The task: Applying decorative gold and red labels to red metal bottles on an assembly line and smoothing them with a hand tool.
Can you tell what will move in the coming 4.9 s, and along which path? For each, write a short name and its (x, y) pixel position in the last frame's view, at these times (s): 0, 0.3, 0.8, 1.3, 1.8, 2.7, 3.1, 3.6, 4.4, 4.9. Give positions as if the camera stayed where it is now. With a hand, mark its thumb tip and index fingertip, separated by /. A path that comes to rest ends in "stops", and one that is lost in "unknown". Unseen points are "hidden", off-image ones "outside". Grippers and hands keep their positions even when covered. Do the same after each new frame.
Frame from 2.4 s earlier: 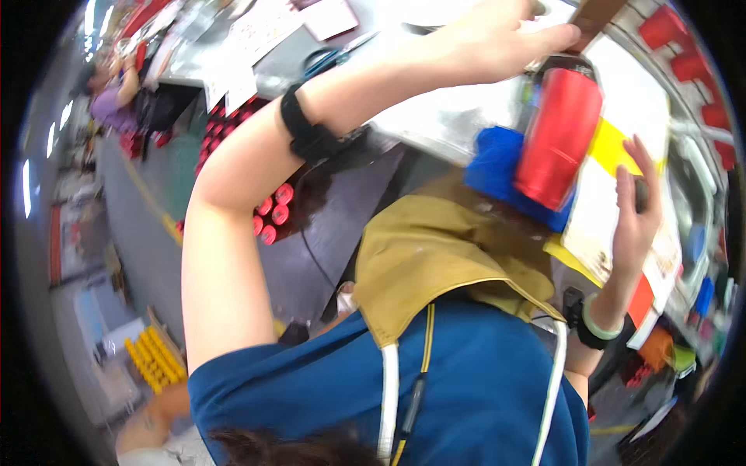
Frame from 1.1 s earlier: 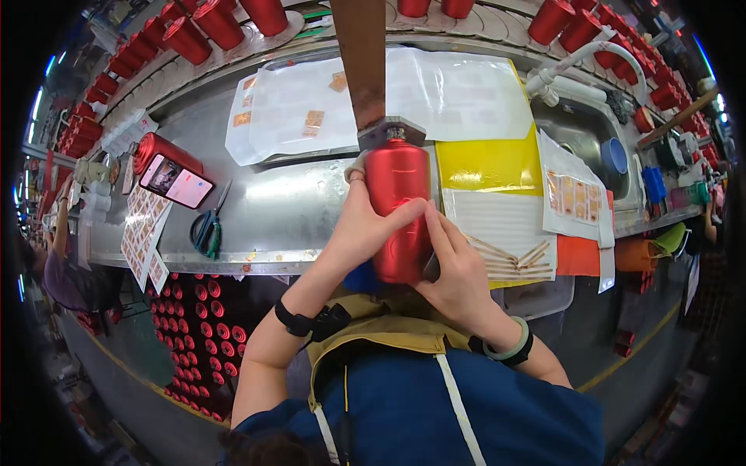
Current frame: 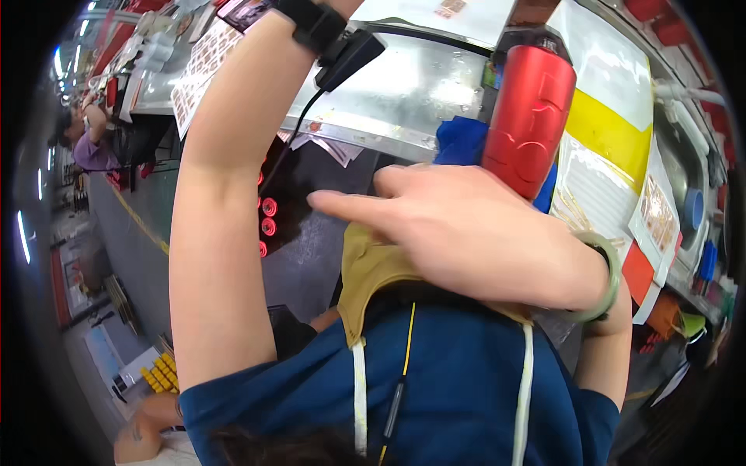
red metal bottle: (528, 116) (528, 116) (528, 116) (528, 116) (529, 127) (524, 126) (524, 127) (527, 129) (543, 133) (532, 127)
dark squeegee card: hidden hidden (648, 249) (623, 234) hidden hidden hidden hidden (629, 143) (630, 144)
gold Chinese character decal: hidden hidden hidden hidden hidden (656, 230) (680, 203) (653, 152) (570, 110) (586, 131)
left hand: outside outside (450, 55)/(436, 33) (426, 52)/(427, 32) (495, 110)/(489, 59) (522, 147)/(505, 74) (524, 145)/(505, 77) (525, 155)/(508, 70) (539, 113)/(541, 61) (496, 86)/(496, 65)
right hand: (394, 235)/(338, 200) (461, 247)/(426, 207) (625, 233)/(624, 199) (598, 215)/(600, 183) (656, 220)/(657, 216) (665, 220)/(665, 231) (677, 195)/(677, 202) (652, 149)/(657, 159) (591, 133)/(592, 131) (597, 130)/(598, 115)

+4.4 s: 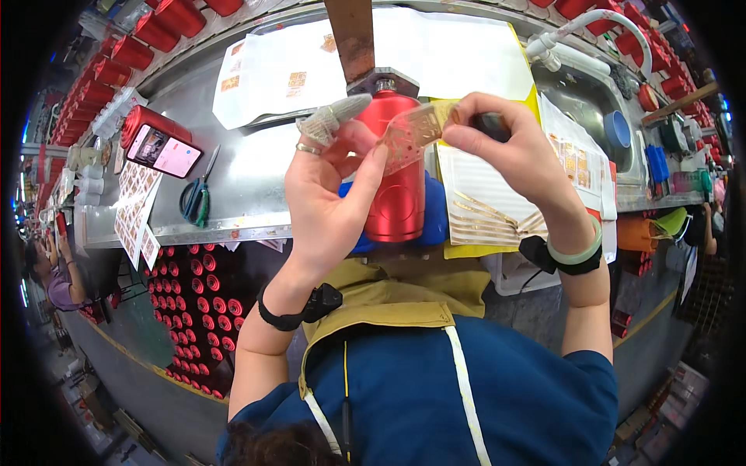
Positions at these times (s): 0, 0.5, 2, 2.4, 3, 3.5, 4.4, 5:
dark squeegee card: (491, 125) (480, 131) (437, 114) (437, 114) (445, 132) (449, 159) (449, 160) (450, 144)
gold Chinese character decal: (413, 132) (428, 146) (389, 146) stops
left hand: (381, 153)/(365, 104) (342, 145)/(346, 119) (401, 164)/(371, 127) (401, 165)/(372, 129) (374, 130)/(359, 107) (369, 145)/(357, 114) (395, 171)/(358, 115) (389, 163)/(357, 114)
right hand: (445, 140)/(449, 135) (439, 138)/(435, 123) (394, 117)/(392, 101) (395, 118)/(393, 99) (402, 124)/(411, 105) (413, 151)/(420, 121) (408, 164)/(418, 123) (409, 142)/(418, 115)

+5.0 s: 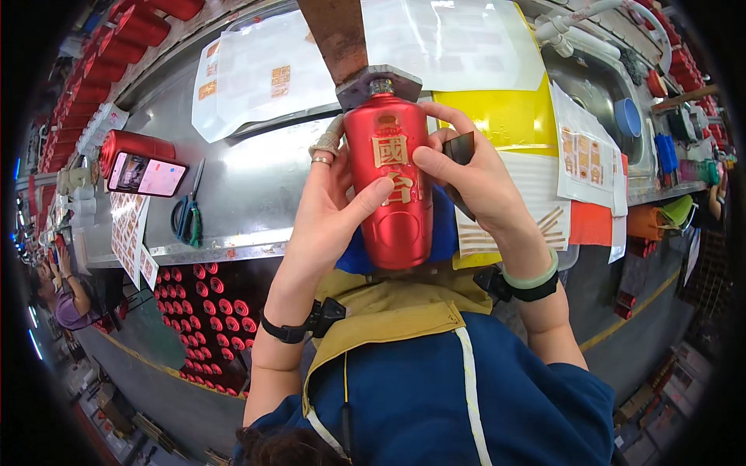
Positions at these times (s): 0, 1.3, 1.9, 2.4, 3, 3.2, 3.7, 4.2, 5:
dark squeegee card: (459, 151) (459, 143) (458, 146) (444, 101) (422, 65) (464, 125) (453, 174) (455, 163) (452, 157)
left hand: (392, 181)/(351, 119) (374, 138)/(360, 105) (394, 154)/(357, 106) (375, 127)/(363, 102) (333, 135)/(359, 121) (357, 156)/(360, 125) (395, 187)/(357, 133) (399, 188)/(359, 130) (393, 182)/(355, 128)
right hand: (414, 154)/(421, 114) (402, 142)/(417, 107) (400, 154)/(414, 109) (446, 96)/(441, 67) (448, 76)/(421, 64) (474, 104)/(449, 90) (407, 177)/(419, 136) (418, 160)/(415, 134) (413, 156)/(415, 129)

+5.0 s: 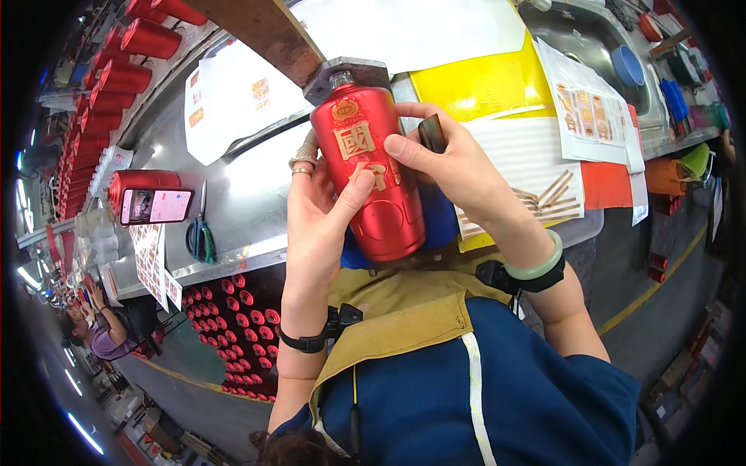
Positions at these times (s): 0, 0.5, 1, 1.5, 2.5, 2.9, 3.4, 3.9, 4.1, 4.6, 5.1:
dark squeegee card: (432, 135) (381, 122) (344, 187) (494, 175) (333, 216) (364, 249) (484, 148) (557, 77) (508, 48) (505, 35) hidden
large white cover sheet: (350, 41) (350, 41) (350, 41) (350, 41) (350, 41) (350, 41) (350, 41) (350, 41) (349, 40) (345, 36) (316, 45)
left hand: (370, 171)/(330, 125) (288, 156)/(325, 128) (241, 177)/(292, 132) (388, 269)/(399, 180) (250, 262)/(268, 164) (240, 223)/(271, 149) (252, 218)/(286, 144) (251, 217)/(284, 148) (251, 234)/(278, 154) (230, 232)/(255, 161) unknown
right hand: (386, 141)/(392, 114) (430, 127)/(409, 114) (383, 179)/(359, 185) (501, 176)/(510, 143) (354, 207)/(336, 205) (398, 219)/(377, 220) (472, 172)/(470, 140) (537, 82)/(546, 80) (510, 57)/(503, 43) (504, 35)/(504, 29) (402, 35)/(373, 17)

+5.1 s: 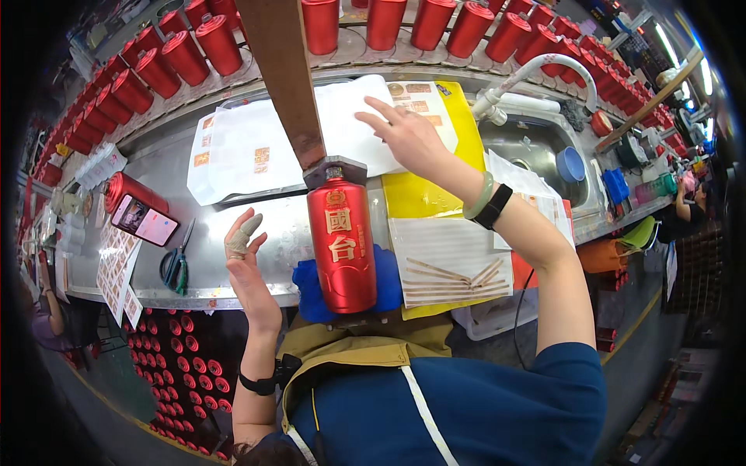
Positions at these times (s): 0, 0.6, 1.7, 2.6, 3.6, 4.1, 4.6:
dark squeegee card: hidden hidden (513, 156) hidden (453, 280) (423, 271) (415, 284)
band decal with round gold medallion: hidden hidden hidden (448, 124) (364, 293) (351, 274) (353, 273)
large white cover sheet: (315, 130) (296, 136) (290, 144) stops
right hand: (383, 139)/(366, 120) (367, 121)/(374, 95) (509, 141)/(505, 141) (465, 127)/(482, 130) (404, 278)/(417, 280) (384, 268)/(392, 273) (380, 266)/(380, 270)

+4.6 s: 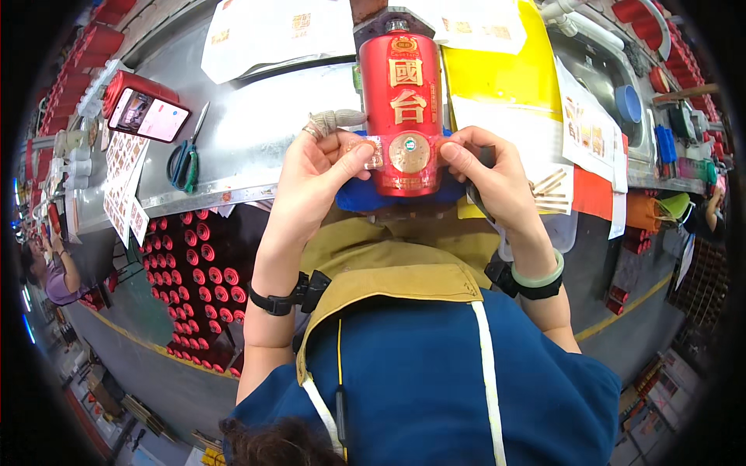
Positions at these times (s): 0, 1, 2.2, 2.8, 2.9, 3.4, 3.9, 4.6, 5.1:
dark squeegee card: (483, 175) (484, 174) (482, 171) (485, 157) (503, 140) (477, 122) (462, 168) (445, 124) (503, 121)
gold Chinese character decal: (407, 82) (407, 82) (407, 82) (407, 82) (407, 82) (407, 82) (412, 80) (413, 82) (373, 86)
band decal with round gold medallion: (409, 153) (411, 154) (409, 153) (410, 153) (410, 152) (415, 151) (420, 153) (416, 153) (389, 154)
left hand: (366, 149)/(361, 117) (370, 149)/(363, 120) (372, 150)/(360, 127) (373, 150)/(362, 121) (374, 149)/(361, 119) (362, 145)/(349, 114) (417, 222)/(374, 142) (421, 181)/(360, 101) (408, 183)/(362, 97)
right hand: (444, 147)/(441, 153) (444, 146)/(438, 152) (443, 146)/(438, 153) (446, 143)/(447, 141) (468, 130)/(476, 117) (485, 130)/(468, 99) (411, 190)/(452, 100) (471, 144)/(459, 113) (464, 115)/(473, 103)

